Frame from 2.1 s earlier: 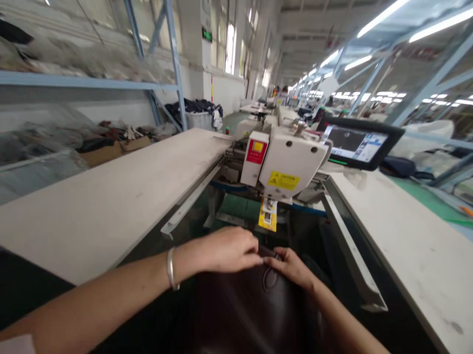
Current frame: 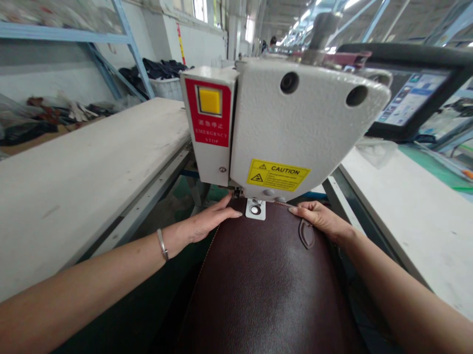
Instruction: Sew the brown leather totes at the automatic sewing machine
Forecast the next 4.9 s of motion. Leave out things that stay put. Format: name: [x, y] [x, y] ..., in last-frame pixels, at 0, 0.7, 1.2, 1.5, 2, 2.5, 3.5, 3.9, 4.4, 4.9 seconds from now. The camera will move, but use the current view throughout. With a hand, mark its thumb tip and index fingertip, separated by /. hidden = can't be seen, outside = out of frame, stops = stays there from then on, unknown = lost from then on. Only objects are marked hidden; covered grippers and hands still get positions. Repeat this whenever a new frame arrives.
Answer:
brown leather tote: [268, 287] [268, 288] [267, 288] [268, 287] [268, 288] [269, 291] [267, 296] [269, 296] stops
left hand: [243, 212]/[247, 197] [244, 214]/[247, 195] [244, 213]/[247, 194] [243, 212]/[246, 194] [244, 213]/[246, 197] [250, 220]/[246, 197] stops
right hand: [290, 208]/[305, 219] [289, 208]/[305, 219] [290, 207]/[307, 218] [290, 207]/[307, 217] [290, 208]/[306, 219] [289, 209]/[304, 219] [289, 211]/[302, 223] [290, 212]/[303, 224] [278, 214]/[281, 213] [270, 210]/[269, 208]

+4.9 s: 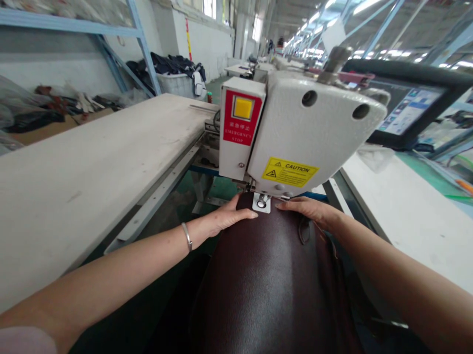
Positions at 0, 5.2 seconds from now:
brown leather tote: [272, 283] [209, 273]
left hand: [258, 215]/[252, 195] [232, 184]/[223, 191]
right hand: [275, 205]/[274, 204] [274, 219]/[267, 212]

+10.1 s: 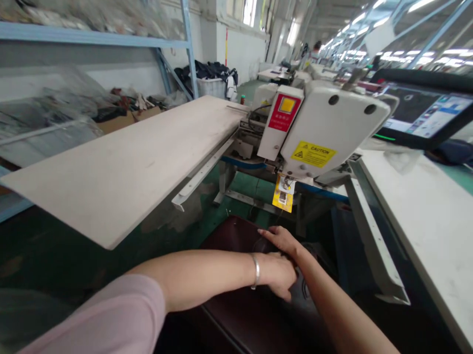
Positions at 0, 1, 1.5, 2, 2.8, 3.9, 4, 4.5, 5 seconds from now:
brown leather tote: [248, 300] [295, 268] [287, 241] [286, 239] [288, 235] [288, 238] stops
left hand: [295, 297]/[285, 279] [275, 209]/[269, 209] [278, 181]/[281, 179] [275, 181]/[279, 179] [276, 187]/[282, 177] [283, 195]/[283, 176] [283, 194]/[284, 176] [281, 195]/[284, 180] [282, 191]/[285, 176]
right hand: [260, 229]/[268, 240] [312, 213]/[327, 227] [311, 192]/[324, 204] [311, 189]/[324, 202] [311, 189]/[322, 203] [308, 189]/[312, 197] [305, 190]/[308, 197] [303, 189]/[305, 196] [303, 186]/[305, 191]

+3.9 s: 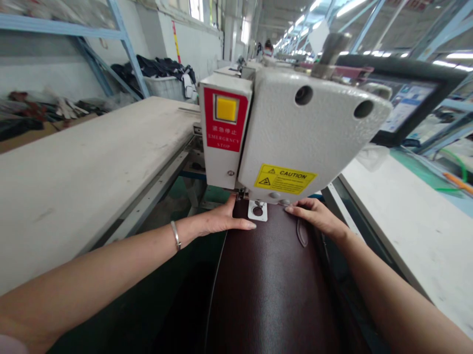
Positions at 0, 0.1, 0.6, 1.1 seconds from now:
right hand: [286, 209]/[291, 214] [283, 211]/[287, 215] [280, 208]/[284, 214] [280, 204]/[283, 206]

